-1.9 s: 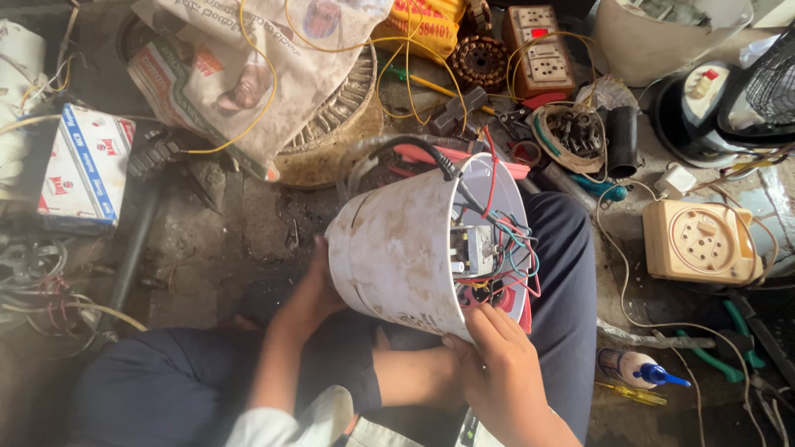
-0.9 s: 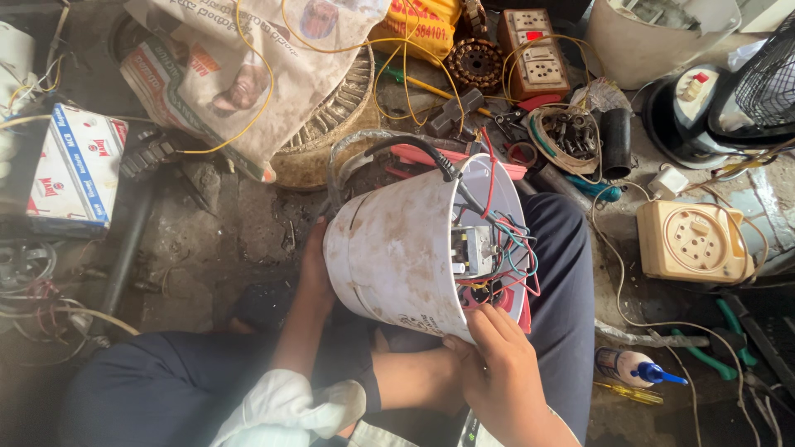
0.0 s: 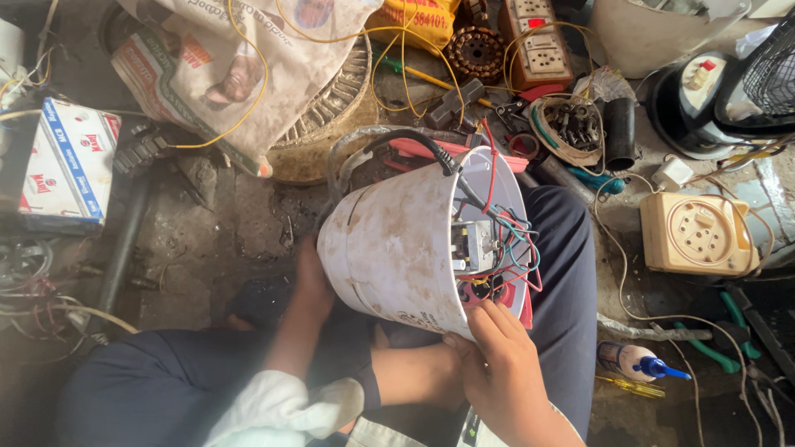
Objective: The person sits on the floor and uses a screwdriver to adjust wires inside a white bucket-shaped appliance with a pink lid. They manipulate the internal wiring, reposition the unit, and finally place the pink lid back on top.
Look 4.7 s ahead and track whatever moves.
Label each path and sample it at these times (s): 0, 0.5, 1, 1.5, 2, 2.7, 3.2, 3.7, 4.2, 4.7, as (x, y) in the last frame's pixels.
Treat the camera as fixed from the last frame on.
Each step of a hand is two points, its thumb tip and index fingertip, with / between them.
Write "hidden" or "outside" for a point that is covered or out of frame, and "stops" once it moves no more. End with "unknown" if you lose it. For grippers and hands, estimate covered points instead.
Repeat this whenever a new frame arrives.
white bucket-shaped appliance housing: (422, 245) (422, 253) (426, 255) (426, 257) (421, 253) (422, 253) (419, 233) (418, 237) (462, 244) (441, 244)
yellow-handled screwdriver: (631, 386) (631, 386) (631, 386) (631, 386) (631, 386) (631, 386) (631, 386) (631, 386) (614, 425) (584, 254)
left hand: (312, 235)/(341, 226) (341, 255)/(351, 238) (347, 240)/(356, 225) (347, 249)/(359, 240) (349, 240)/(364, 233) (345, 245)/(359, 236) (353, 244)/(368, 239) (309, 221)/(325, 223) (491, 224)/(491, 205) (491, 214)/(502, 216)
right hand: (453, 345)/(466, 327) (463, 349)/(466, 325) (457, 348)/(462, 323) (452, 346)/(463, 323) (451, 343)/(462, 317) (462, 350)/(468, 317) (455, 337)/(461, 304) (644, 430)/(624, 386) (635, 426)/(629, 400) (588, 267)/(566, 236)

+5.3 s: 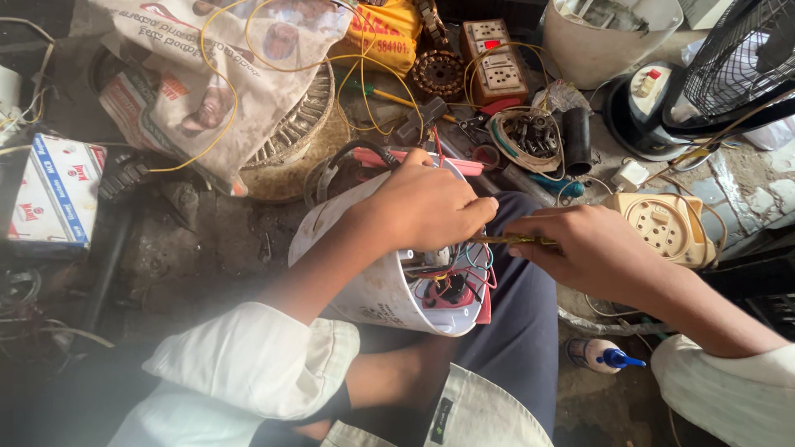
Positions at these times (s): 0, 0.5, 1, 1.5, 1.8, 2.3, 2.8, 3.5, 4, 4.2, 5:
yellow-handled screwdriver: (512, 240) (514, 242) (490, 237) (485, 243) (505, 242) (518, 244) (529, 246) (529, 245) (520, 243) (517, 244) (498, 242)
left hand: (482, 208)/(455, 228) (492, 210)/(451, 233) (454, 137)/(477, 164) (449, 149)/(473, 175) (498, 196)/(500, 199) (462, 234)/(477, 202) (456, 233)/(476, 210) (460, 229)/(473, 208) (465, 229)/(474, 208) (464, 229)/(473, 211) (251, 246)/(252, 245)
right hand: (517, 255)/(503, 231) (513, 259)/(498, 238) (519, 254)/(510, 237) (521, 259)/(498, 232) (524, 262)/(523, 229) (535, 254)/(516, 232) (530, 257)/(533, 236) (521, 256)/(533, 233) (519, 250)/(528, 236) (515, 248)/(536, 239) (516, 246)/(519, 230)

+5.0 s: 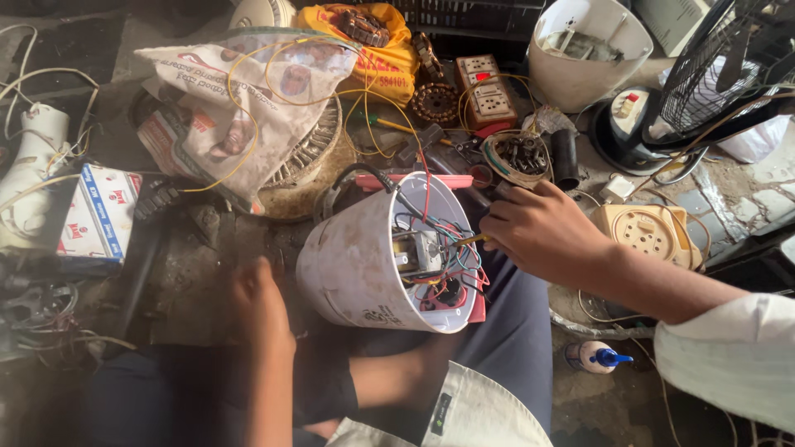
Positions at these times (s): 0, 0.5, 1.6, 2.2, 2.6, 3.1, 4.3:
yellow-handled screwdriver: (472, 240) (463, 244) (467, 248) (484, 443) (430, 413) (430, 413) hidden
left hand: (261, 254)/(263, 255) (305, 243)/(331, 235) (309, 245)/(330, 246) (311, 246)/(332, 241) (307, 244)/(329, 243) (307, 247)/(337, 244) (328, 288)/(336, 276)
right hand: (494, 247)/(496, 232) (485, 252)/(501, 240) (487, 248)/(503, 249) (510, 438)/(496, 419) (442, 375)/(444, 336) (403, 350)/(415, 292) (414, 343)/(416, 305)

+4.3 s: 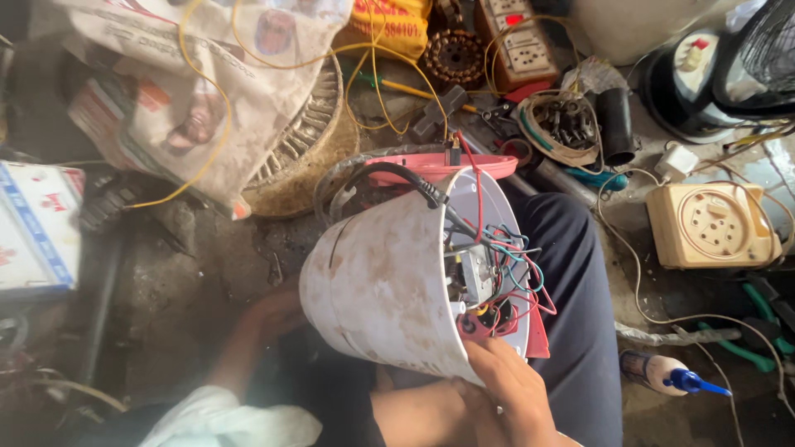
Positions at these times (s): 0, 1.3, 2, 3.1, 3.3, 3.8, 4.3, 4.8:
white bucket-shaped appliance housing: (414, 276) (413, 282) (411, 283) (410, 294) (397, 306) (336, 336) stops
pink switch panel: (538, 335) (538, 335) (538, 335) (538, 335) (538, 335) (538, 335) (471, 288) (475, 289)
left hand: (328, 291)/(335, 273) (331, 275)/(348, 271) (335, 279)/(351, 277) (318, 263)/(302, 239) (289, 236)/(278, 232) (200, 262)/(207, 273) (180, 323)/(244, 289) (186, 325)/(251, 284)
right hand: (455, 386)/(459, 342) (449, 391)/(457, 348) (457, 398)/(450, 353) (467, 369)/(453, 340) (442, 408)/(432, 370) outside/(362, 381) (483, 264)/(444, 241) (482, 264)/(448, 244)

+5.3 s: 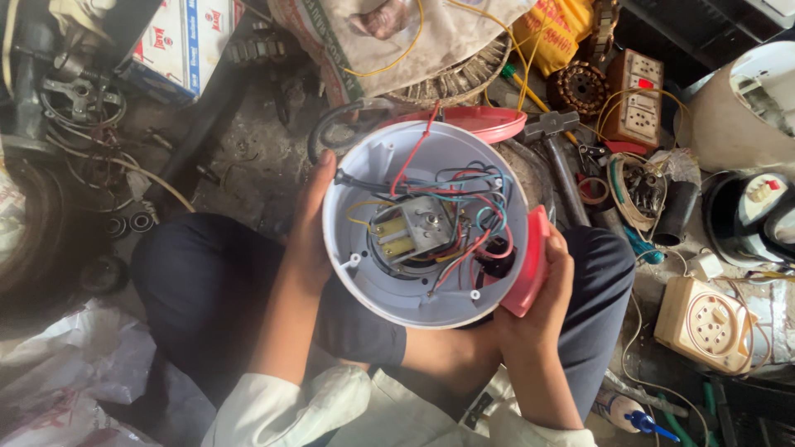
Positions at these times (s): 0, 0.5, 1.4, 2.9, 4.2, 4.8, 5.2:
white bucket-shaped appliance housing: (425, 225) (429, 212) (427, 213) (428, 232) (425, 241) hidden hidden
round pink vented lid: (460, 123) (460, 123) (460, 123) (448, 107) (510, 144) (495, 140) (493, 246)
pink switch panel: (529, 263) (539, 255) (524, 251) (518, 269) (524, 291) stops
left hand: (326, 152)/(383, 143) (336, 153)/(382, 153) (337, 152)/(387, 147) (377, 112)/(403, 114) (379, 74)/(440, 100) (244, 99)/(301, 121) (332, 246)/(358, 230)
right hand: (554, 245)/(536, 217) (566, 236)/(544, 216) (544, 228)/(530, 202) (534, 243)/(515, 231) (648, 127)/(626, 118) (663, 197)/(684, 130) (661, 239)/(687, 203)

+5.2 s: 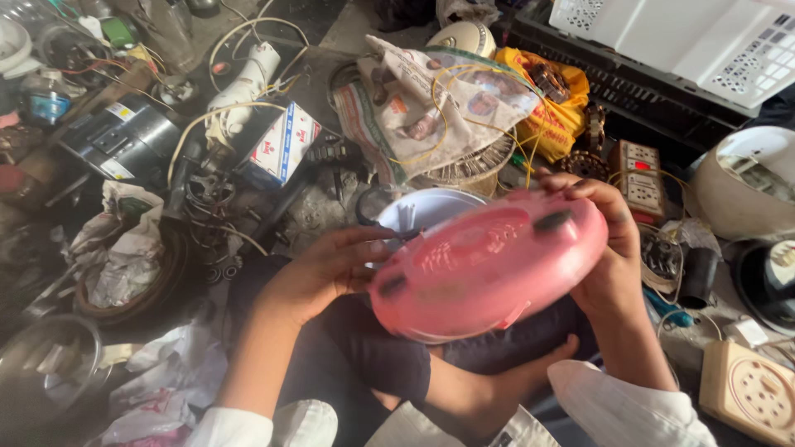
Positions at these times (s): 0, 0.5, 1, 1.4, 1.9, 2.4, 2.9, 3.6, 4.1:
white bucket-shaped appliance housing: (429, 214) (429, 214) (429, 214) (429, 214) (429, 214) hidden hidden (465, 259) hidden
round pink vented lid: (489, 266) (491, 283) (480, 277) (483, 260) (432, 227) (442, 249) (438, 244) (435, 238) (429, 243)
pink switch panel: (516, 298) (516, 298) (516, 298) (516, 298) (516, 298) (512, 295) (509, 293) (507, 284) hidden
left hand: (372, 247)/(389, 243) (389, 244)/(383, 247) (409, 249)/(402, 248) (416, 201)/(433, 208) (360, 232)/(373, 232) (385, 265)/(374, 295) (378, 223)/(365, 214) (363, 208)/(364, 206) (361, 203)/(362, 207)
right hand: (565, 222)/(570, 198) (549, 237)/(541, 208) (517, 227)/(525, 206) (528, 193)/(518, 169) (519, 240)/(516, 222) (513, 278)/(528, 252) (509, 271)/(518, 238) (507, 294)/(515, 245) (507, 295)/(510, 249)

